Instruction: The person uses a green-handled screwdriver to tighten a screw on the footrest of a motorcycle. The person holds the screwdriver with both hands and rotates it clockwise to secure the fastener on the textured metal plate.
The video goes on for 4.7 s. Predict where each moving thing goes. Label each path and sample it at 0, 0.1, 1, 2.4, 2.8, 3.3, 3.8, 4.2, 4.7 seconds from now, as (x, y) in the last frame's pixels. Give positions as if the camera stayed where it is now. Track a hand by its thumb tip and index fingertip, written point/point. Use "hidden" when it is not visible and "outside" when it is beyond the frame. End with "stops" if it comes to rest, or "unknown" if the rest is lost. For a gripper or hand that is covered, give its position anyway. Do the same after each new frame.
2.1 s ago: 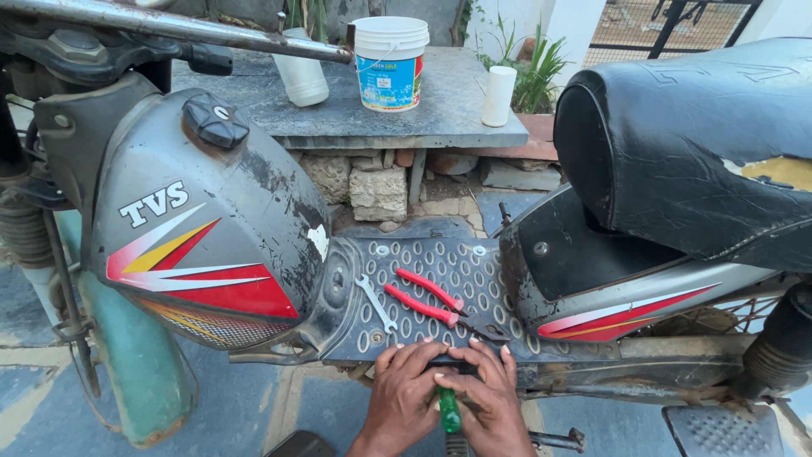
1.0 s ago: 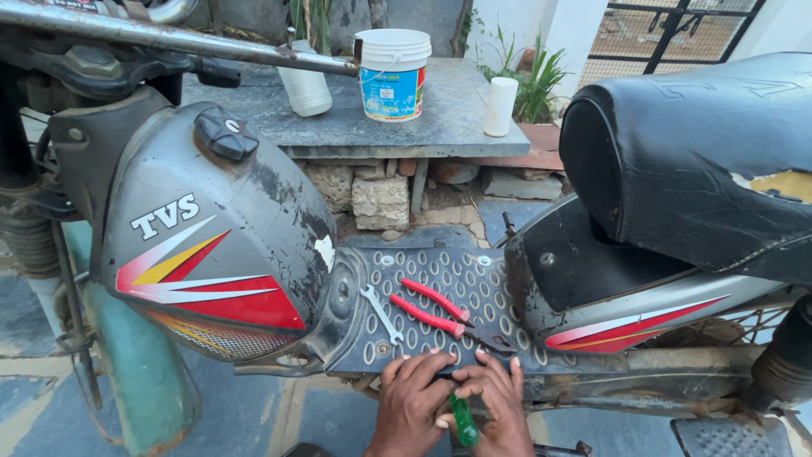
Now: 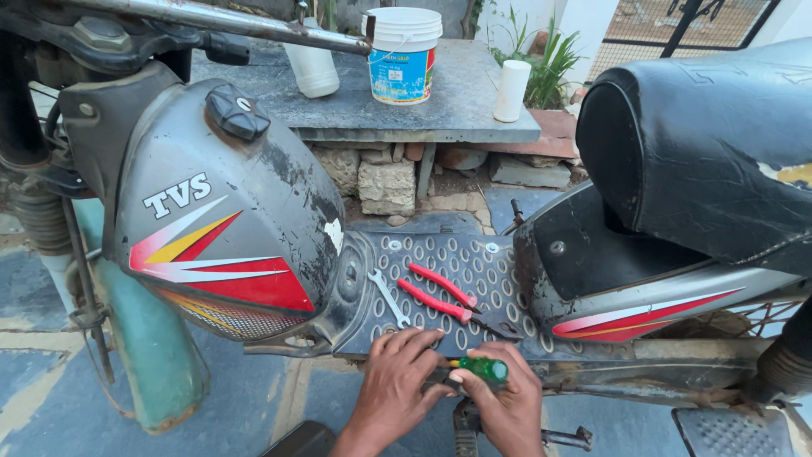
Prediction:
left hand: (451, 394)/(441, 363) (452, 392)/(442, 362) (451, 376)/(443, 361) (427, 365)/(437, 350) (458, 381)/(456, 358) stops
right hand: (460, 374)/(472, 357) (455, 374)/(470, 357) (459, 396)/(453, 359) (465, 381)/(463, 361) (463, 381)/(467, 363) (464, 383)/(463, 352) (470, 383)/(463, 359) (466, 386)/(470, 363) (466, 385)/(471, 362)

